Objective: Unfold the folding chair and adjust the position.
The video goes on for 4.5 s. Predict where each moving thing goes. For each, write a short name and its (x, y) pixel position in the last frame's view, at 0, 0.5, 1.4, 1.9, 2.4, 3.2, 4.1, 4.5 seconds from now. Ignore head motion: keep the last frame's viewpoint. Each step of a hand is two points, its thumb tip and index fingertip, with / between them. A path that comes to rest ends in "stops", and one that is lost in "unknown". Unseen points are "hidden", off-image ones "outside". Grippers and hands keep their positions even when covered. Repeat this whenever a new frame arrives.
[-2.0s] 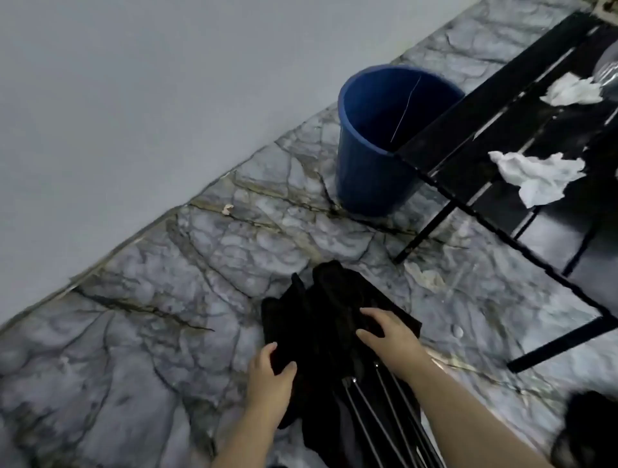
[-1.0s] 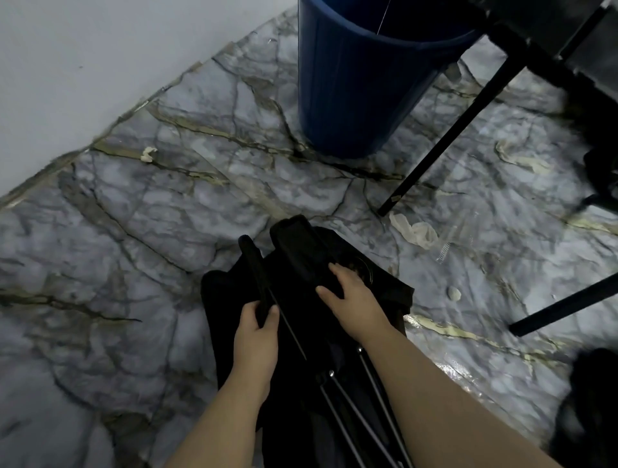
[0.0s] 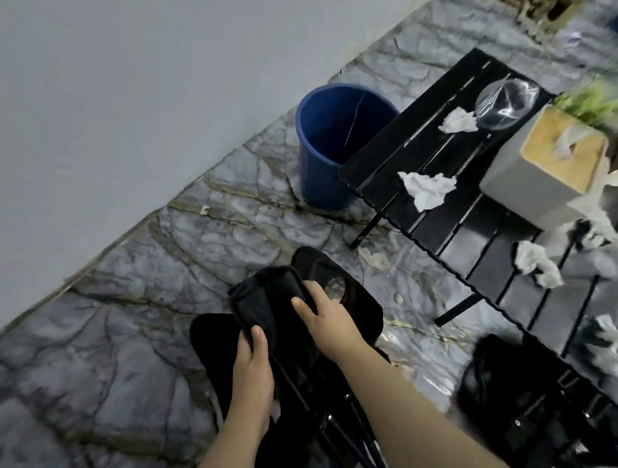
black folding camping chair: (295, 362) (314, 422) outside outside outside (335, 461) (324, 444) (313, 422)
left hand: (260, 320)/(253, 315) outside/(231, 403) unknown
right hand: (290, 298)/(293, 277) (385, 456)/(394, 345) unknown

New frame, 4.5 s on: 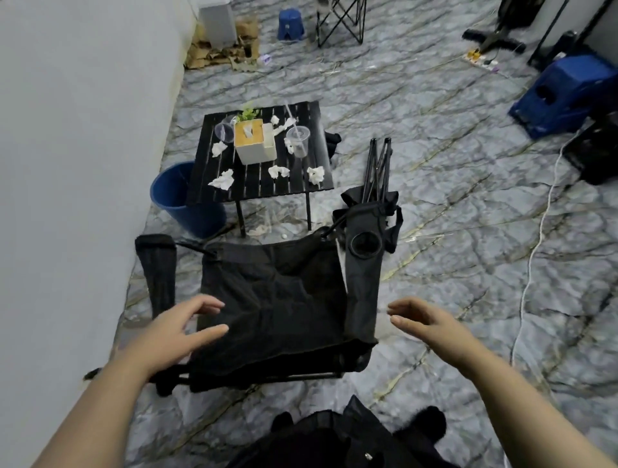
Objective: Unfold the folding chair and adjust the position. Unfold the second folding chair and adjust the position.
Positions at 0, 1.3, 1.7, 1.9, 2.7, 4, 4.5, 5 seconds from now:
black folding camping chair: (375, 193) (375, 193) (375, 193) (375, 193) (375, 193) (393, 184) (435, 95) (465, 47)
left hand: (230, 329)/(226, 312) (485, 91)/(481, 96) (459, 80)/(459, 83) (432, 94)/(433, 95) (425, 170)/(425, 173) (403, 192)/(405, 202) (464, 84)/(470, 85) (506, 29)/(503, 23)
right hand: (392, 322)/(387, 313) (543, 93)/(540, 95) (500, 57)/(498, 61) (456, 68)/(455, 69) (388, 143)/(388, 145) (385, 186)/(377, 193) (422, 75)/(419, 61) (449, 2)/outside

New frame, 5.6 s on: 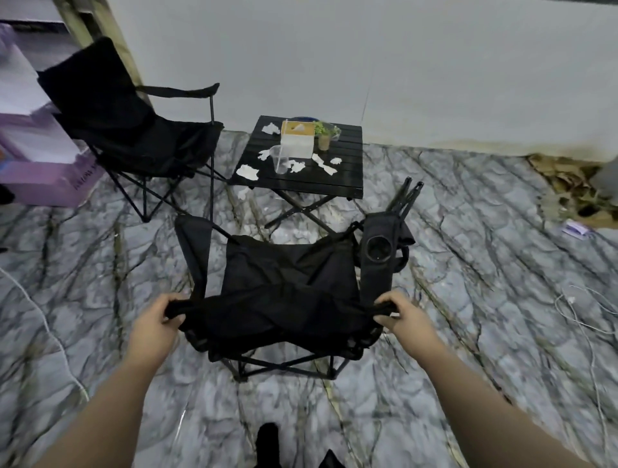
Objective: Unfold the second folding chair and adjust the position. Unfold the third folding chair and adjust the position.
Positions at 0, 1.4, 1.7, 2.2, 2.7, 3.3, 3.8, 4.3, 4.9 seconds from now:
black folding camping chair: (288, 294) (523, 84) stops
black folding camping chair: (401, 212) (401, 212) (401, 212) (401, 212) (401, 212) (401, 212) (401, 212) (401, 212) (390, 235)
left hand: (181, 319)/(188, 307) (458, 265)/(459, 266) (511, 239)/(510, 241) (496, 178)/(497, 181) (492, 128)/(496, 128) (446, 182)/(448, 181) (436, 206)/(436, 204) (393, 240)/(391, 240) (382, 252)/(380, 261)
right hand: (377, 317)/(377, 311) (513, 305)/(512, 306) (592, 270)/(593, 272) (570, 188)/(570, 188) (541, 122)/(541, 122) (450, 132)/(453, 135) (412, 174)/(413, 175) (380, 227)/(378, 229) (371, 245)/(360, 248)

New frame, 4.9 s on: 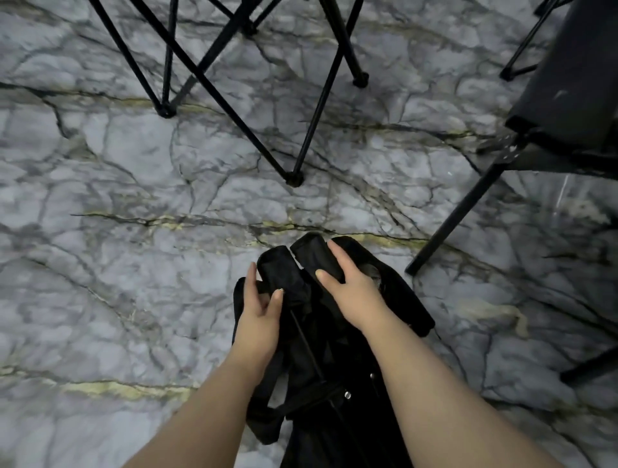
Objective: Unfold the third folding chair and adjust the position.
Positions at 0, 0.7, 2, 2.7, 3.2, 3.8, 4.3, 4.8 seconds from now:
black folding camping chair: (323, 357) outside hidden outside outside outside outside outside

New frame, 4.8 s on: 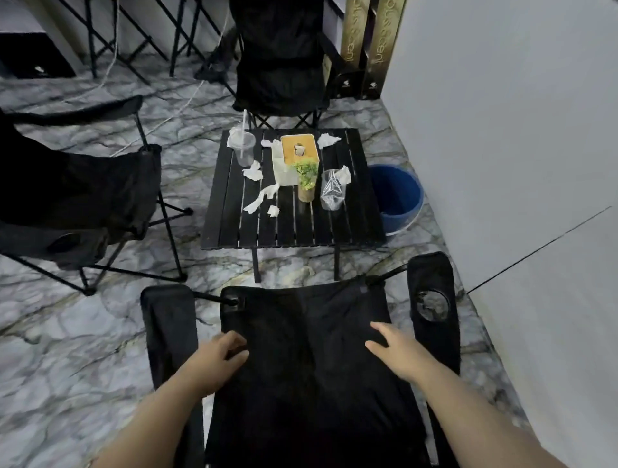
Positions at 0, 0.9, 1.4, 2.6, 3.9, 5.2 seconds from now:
black folding camping chair: (309, 371) (309, 371) (309, 371) (309, 371) (309, 371) (311, 340)
left hand: (248, 348)/(247, 339) (270, 316)/(262, 302) (281, 308)/(275, 292) (292, 311)/(288, 294) (261, 396)/(266, 389) outside
right hand: (365, 340)/(369, 321) (337, 306)/(343, 286) (331, 307)/(337, 288) (317, 311)/(321, 292) (426, 395)/(416, 356) (476, 436)/(499, 446)

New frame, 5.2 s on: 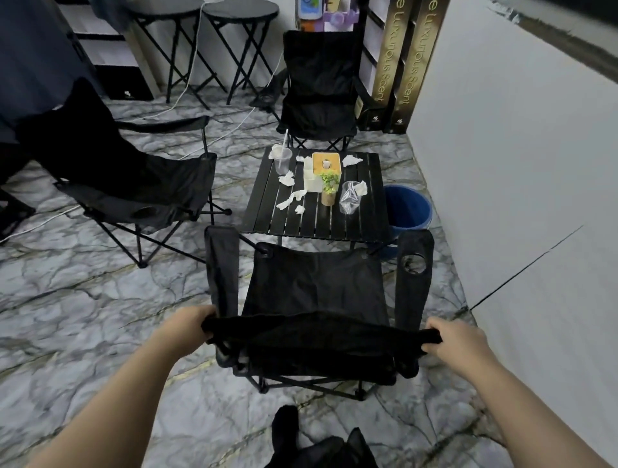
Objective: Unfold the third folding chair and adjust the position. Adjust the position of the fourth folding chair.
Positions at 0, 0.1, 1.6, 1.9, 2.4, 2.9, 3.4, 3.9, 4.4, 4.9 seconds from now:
black folding camping chair: (317, 309) (318, 310) (371, 413) stops
left hand: (209, 332)/(212, 331) (210, 336)/(215, 328) outside outside (31, 81)/(29, 76) (114, 106)/(113, 105) (182, 153)/(196, 157) (196, 178)/(209, 178) (177, 148)/(192, 147) (95, 88)/(110, 97)
right hand: (422, 345)/(432, 343) (407, 345)/(413, 339) (4, 172)/(6, 170) (21, 133)/(25, 131) (64, 129)/(72, 129) (108, 130)/(117, 143) (166, 162)/(185, 176) (191, 204)/(201, 212) (160, 179)/(173, 185) (70, 118)/(90, 120)

